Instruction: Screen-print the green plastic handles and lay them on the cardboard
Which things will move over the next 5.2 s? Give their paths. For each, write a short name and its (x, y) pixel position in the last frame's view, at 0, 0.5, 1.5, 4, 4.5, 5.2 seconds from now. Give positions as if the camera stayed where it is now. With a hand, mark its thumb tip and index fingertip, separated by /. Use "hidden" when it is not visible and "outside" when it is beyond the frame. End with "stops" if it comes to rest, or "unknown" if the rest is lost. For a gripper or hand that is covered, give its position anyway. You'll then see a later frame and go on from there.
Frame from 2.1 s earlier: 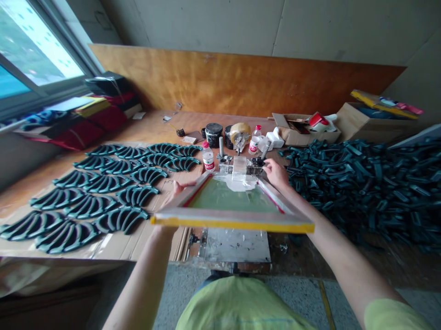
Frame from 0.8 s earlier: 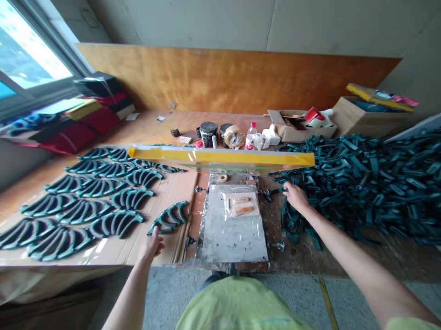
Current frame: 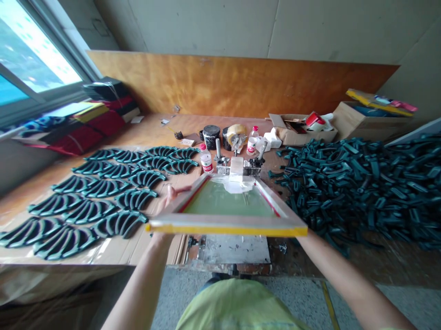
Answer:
screen-printing frame with green mesh: (229, 204) (229, 226) (228, 225) hidden hidden (233, 164)
small wooden squeegee: (236, 168) (237, 186) (237, 174) (238, 161) stops
crumpled white wiping cloth: hidden hidden hidden (243, 164) (268, 155) (296, 185)
left hand: (177, 194)/(189, 197) (200, 222)/(198, 215) (192, 214)/(193, 207) unknown
right hand: (262, 194)/(256, 194) (239, 189)/(235, 189) (240, 177)/(236, 164) (245, 163)/(246, 162) (267, 152)/(267, 151) (293, 187)/(294, 182)

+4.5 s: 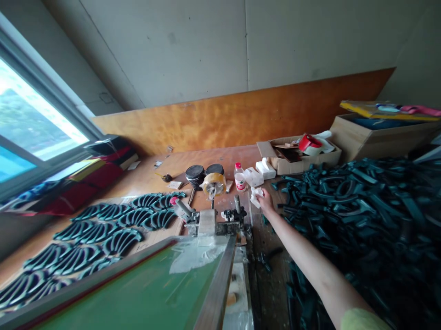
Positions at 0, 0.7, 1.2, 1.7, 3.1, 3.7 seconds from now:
crumpled white wiping cloth: (256, 196) (275, 286) outside outside outside outside
right hand: (255, 193)/(256, 190) (266, 298)/(274, 275) outside outside outside outside

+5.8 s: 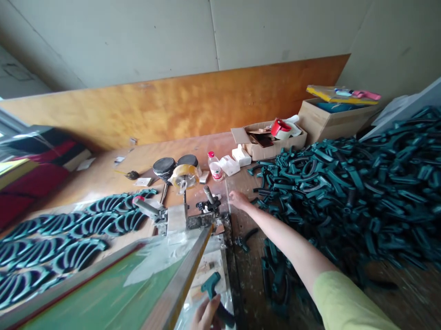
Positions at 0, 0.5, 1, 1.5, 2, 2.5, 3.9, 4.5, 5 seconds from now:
screen-printing frame with green mesh: (127, 284) (127, 284) (127, 284) (127, 284) (127, 284) outside (180, 322) outside (119, 279)
small wooden squeegee: (176, 220) (176, 220) (176, 220) (176, 220) (176, 220) (176, 220) (185, 286) (186, 226) hidden
green plastic handle: hidden hidden (273, 211) (192, 282) (186, 280) hidden hidden hidden (200, 275)
tape-wrapped round counterweight: (184, 175) (184, 175) (184, 175) (184, 175) (184, 175) (184, 171) (197, 168) (185, 169) (184, 176)
right hand: (230, 204)/(230, 198) (254, 202)/(253, 198) (271, 214)/(271, 212) (200, 285)/(195, 285) (183, 301)/(177, 276) (221, 233)/(222, 222) (190, 289)/(185, 293) (207, 224)/(208, 215) (209, 277)/(206, 270)

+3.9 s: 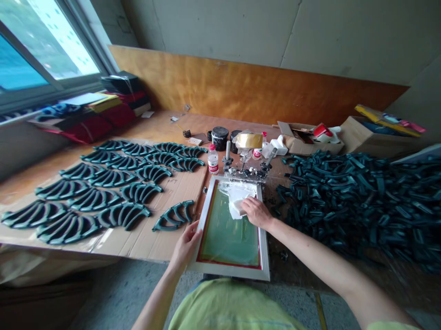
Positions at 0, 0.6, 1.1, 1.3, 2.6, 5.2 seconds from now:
screen-printing frame with green mesh: (232, 227) (238, 215) (253, 165) stops
small wooden squeegee: (241, 207) (247, 173) hidden hidden hidden hidden
green plastic handle: (162, 226) (162, 226) (162, 226) (162, 226) (154, 236) hidden
nested bunch of green plastic handles: (178, 214) (178, 214) (178, 214) (178, 214) (168, 217) (184, 180)
left hand: (201, 229)/(201, 222) (185, 199)/(197, 200) (194, 174)/(200, 171) (214, 215)/(217, 216) (157, 233)/(162, 241) unknown
right hand: (248, 208)/(243, 210) (265, 175)/(265, 170) (251, 212)/(251, 207) (252, 211)/(251, 209) (187, 224)/(184, 214) (262, 213)/(261, 208)

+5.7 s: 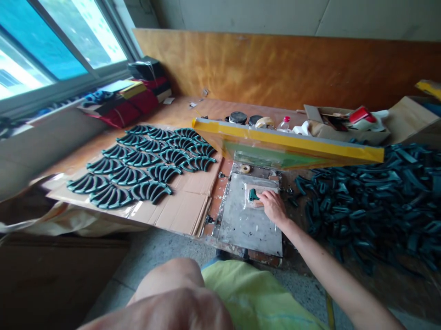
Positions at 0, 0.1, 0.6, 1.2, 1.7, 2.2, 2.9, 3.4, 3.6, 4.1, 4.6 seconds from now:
screen-printing frame with green mesh: (276, 147) (276, 147) (276, 147) (246, 212) (245, 210) (245, 209) (246, 211) (267, 170) (272, 145) stops
small wooden squeegee: hidden hidden hidden (261, 170) (259, 186) (259, 195) (262, 184) (266, 155) hidden hidden hidden
green plastic handle: (256, 195) (256, 195) (258, 196) hidden hidden hidden hidden (260, 197) (259, 196) (201, 203) (199, 205)
right hand: (262, 200)/(256, 196) (257, 201)/(253, 192) (267, 206)/(262, 201) (264, 176)/(261, 164) (261, 187)/(262, 184) (266, 196)/(259, 198) (261, 190)/(257, 183) (285, 179)/(285, 178) (264, 199)/(264, 195) (296, 207)/(290, 206) (291, 205)/(289, 200)

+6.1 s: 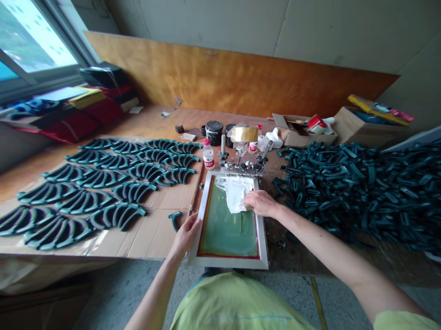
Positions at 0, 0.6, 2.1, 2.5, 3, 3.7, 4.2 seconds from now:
screen-printing frame with green mesh: (230, 219) (230, 220) (226, 156) (230, 154) (228, 220) stops
small wooden squeegee: (247, 201) (241, 178) hidden hidden (242, 171) (248, 198) (243, 188)
green plastic handle: hidden hidden (294, 204) (240, 203) hidden hidden hidden
left hand: (201, 219)/(201, 213) (198, 216)/(197, 208) (174, 224)/(168, 234) (179, 158)/(190, 164) (194, 210)/(197, 206) (202, 219)/(199, 212) (201, 219)/(198, 210)
right hand: (248, 203)/(245, 207) (242, 183)/(236, 169) (291, 210)/(290, 198) (246, 206)/(242, 203) (265, 186)/(260, 182) (250, 201)/(245, 206) (242, 193)/(235, 185)

